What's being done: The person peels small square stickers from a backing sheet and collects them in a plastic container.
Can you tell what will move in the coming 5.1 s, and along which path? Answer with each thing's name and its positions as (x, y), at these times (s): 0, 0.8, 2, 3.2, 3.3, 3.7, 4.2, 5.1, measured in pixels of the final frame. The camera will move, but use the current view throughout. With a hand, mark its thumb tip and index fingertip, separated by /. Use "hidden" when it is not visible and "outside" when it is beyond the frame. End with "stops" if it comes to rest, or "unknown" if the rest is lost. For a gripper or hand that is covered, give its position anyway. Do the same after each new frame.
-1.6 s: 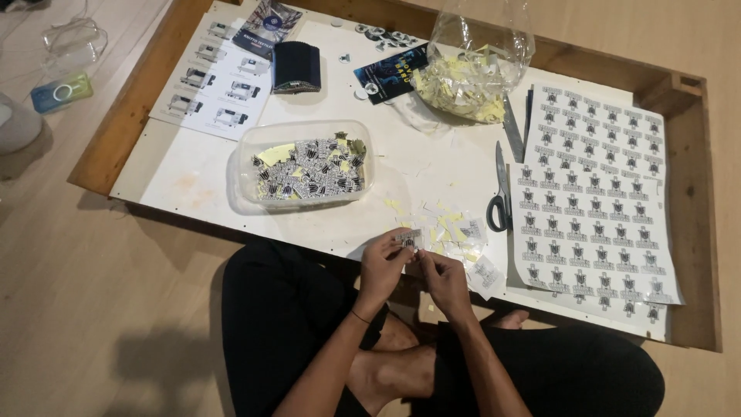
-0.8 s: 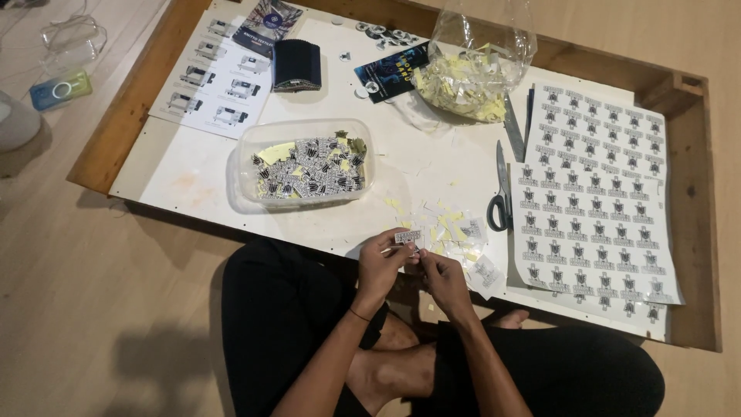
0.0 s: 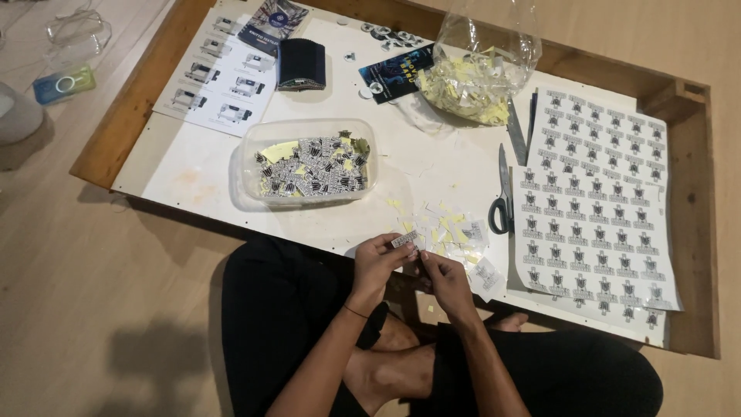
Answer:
small black thread snips: (420, 263) (420, 262) (421, 263) (431, 259) (436, 256) (419, 259) (422, 263) (439, 259)
right hand: (428, 256)/(414, 264) (423, 258)/(416, 255) (419, 256)/(412, 252) (419, 259)/(418, 258) (422, 256)/(421, 253) (424, 253)/(411, 261) (422, 251)/(422, 279) (428, 250)/(426, 254)

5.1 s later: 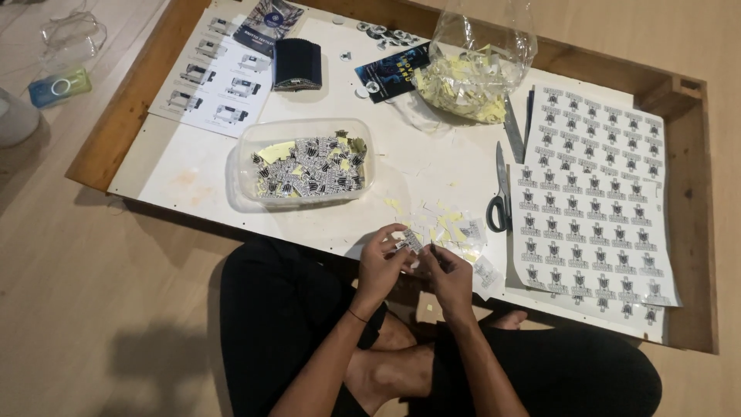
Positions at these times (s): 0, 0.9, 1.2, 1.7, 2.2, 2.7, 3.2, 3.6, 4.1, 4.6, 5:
small black thread snips: (438, 257) (423, 265) (422, 265) (423, 266) (422, 261) (421, 257) (425, 256) (430, 260) (419, 255) (420, 257) (442, 254)
left hand: (412, 243)/(407, 230) (415, 242)/(410, 238) (414, 242)/(408, 238) (416, 243)/(410, 239) (412, 244)/(410, 237) (409, 245)/(405, 228) (414, 248)/(411, 236) (413, 243)/(405, 233) (413, 241)/(406, 230) (417, 244)/(409, 236) (420, 253)/(420, 244)
right hand: (426, 248)/(424, 252) (427, 251)/(417, 241) (425, 252)/(414, 241) (425, 253)/(417, 243) (424, 252)/(414, 246) (422, 253)/(416, 272) (424, 250)/(415, 255) (412, 259)/(411, 256) (424, 248)/(413, 271) (423, 248)/(420, 277) (421, 251)/(423, 245)

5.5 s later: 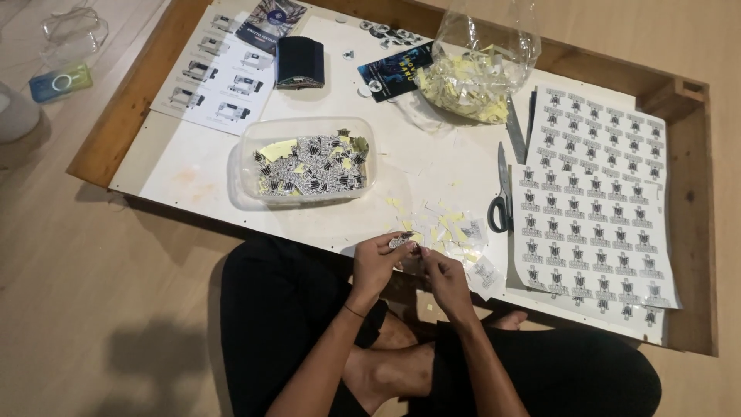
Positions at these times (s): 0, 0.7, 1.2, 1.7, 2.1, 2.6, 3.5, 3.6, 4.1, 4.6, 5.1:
small printed logo sticker: (401, 242) (402, 242) (404, 242) (409, 244) (410, 251) (413, 251) (413, 256) (408, 257) (397, 240) stops
small black thread snips: (419, 257) (418, 257) (434, 256) (438, 255) (432, 261) (436, 261) (438, 261) (439, 257) (418, 255) (418, 257) (435, 257)
left hand: (412, 245)/(404, 236) (413, 246)/(405, 241) (415, 246)/(413, 247) (415, 242)/(413, 248) (411, 237)/(407, 235) (418, 242)/(413, 239) (418, 246)/(415, 240) (417, 250)/(417, 242) (406, 240)/(398, 234) (409, 242)/(402, 237) (414, 244)/(408, 241)
right hand: (425, 251)/(413, 269) (419, 249)/(416, 276) (415, 256)/(418, 249) (419, 258)/(417, 258) (412, 261)/(412, 259) (422, 254)/(407, 260) (427, 249)/(419, 243) (419, 252)/(419, 244) (421, 251)/(415, 278) (422, 250)/(423, 279) (413, 254)/(416, 254)

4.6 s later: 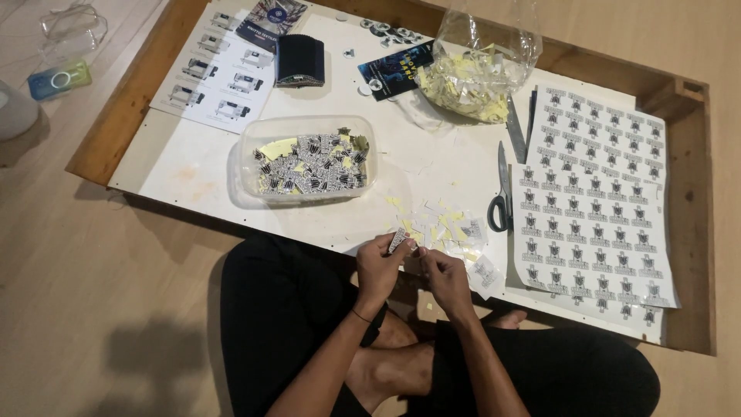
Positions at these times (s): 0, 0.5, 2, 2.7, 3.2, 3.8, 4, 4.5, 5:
small printed logo sticker: (399, 240) (402, 241) (407, 232) (406, 231) (410, 234) (411, 237) (408, 234) (420, 241) (413, 248)
small black thread snips: (419, 257) (436, 257) (417, 258) (417, 256) (416, 258) (420, 259) (417, 258) (442, 255) (436, 253)
right hand: (423, 250)/(424, 279) (414, 254)/(417, 254) (416, 250)/(414, 279) (416, 251)/(413, 278) (418, 253)/(417, 281) (413, 255)/(408, 279) (417, 253)/(410, 268) (426, 250)/(427, 247) (421, 255)/(419, 258)

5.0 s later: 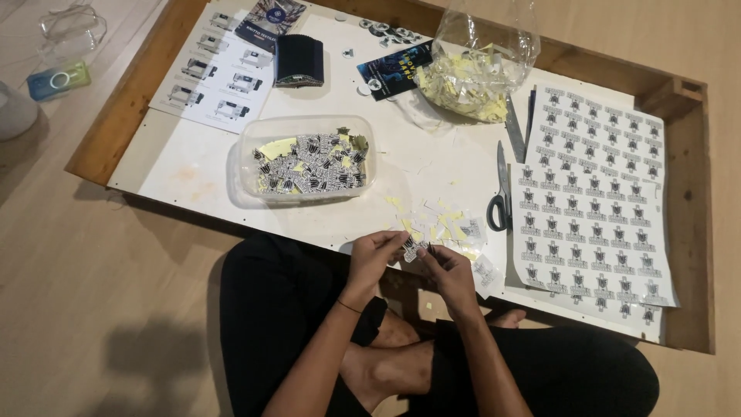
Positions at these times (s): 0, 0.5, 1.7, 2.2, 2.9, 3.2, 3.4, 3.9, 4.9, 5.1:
small printed logo sticker: (412, 248) (424, 236) (404, 234) (404, 234) (401, 234) (405, 235) (405, 235) (402, 234) (404, 234) (396, 228)
small black thread snips: (435, 253) (446, 250) (419, 255) stops
right hand: (421, 255)/(418, 259) (432, 247)/(429, 252) (419, 249)/(410, 272) (418, 247)/(417, 276) (417, 250)/(413, 277) (414, 247)/(413, 278) (415, 248)/(416, 279) (416, 250)/(412, 279) (418, 249)/(419, 278) (416, 247)/(412, 274)

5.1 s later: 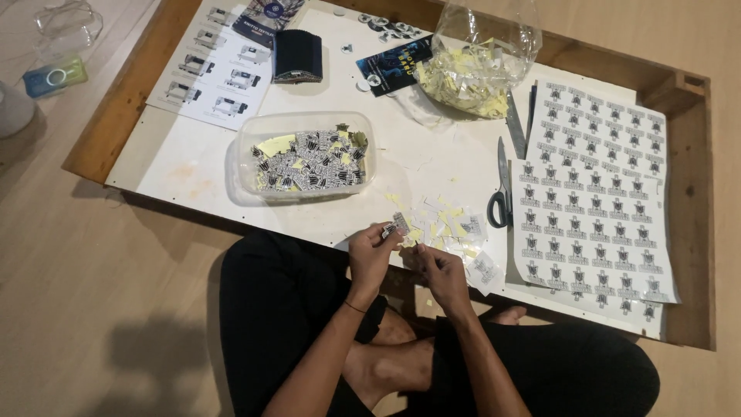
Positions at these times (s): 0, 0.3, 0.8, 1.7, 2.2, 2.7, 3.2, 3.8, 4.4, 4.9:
small printed logo sticker: (396, 226) (403, 231) (405, 232) (403, 232) (402, 232) (403, 232) (403, 231) (404, 233) (415, 243) (419, 233)
small black thread snips: (418, 255) (419, 254) (419, 256) (417, 256) (417, 255) (416, 255) (417, 255) (425, 255) (452, 251) (441, 256)
left hand: (400, 231)/(394, 226) (409, 237)/(404, 232) (409, 238)/(404, 232) (406, 237)/(403, 231) (405, 235)/(400, 230) (407, 236)/(402, 230) (407, 235)/(402, 231) (407, 236)/(405, 231) (414, 251)/(416, 241) (416, 241)/(410, 230)
right hand: (416, 246)/(412, 272) (422, 244)/(416, 273) (419, 246)/(420, 276) (419, 245)/(419, 277) (417, 248)/(415, 273) (417, 246)/(407, 267) (417, 246)/(410, 272) (428, 243)/(416, 246) (430, 245)/(430, 245) (416, 250)/(415, 250)

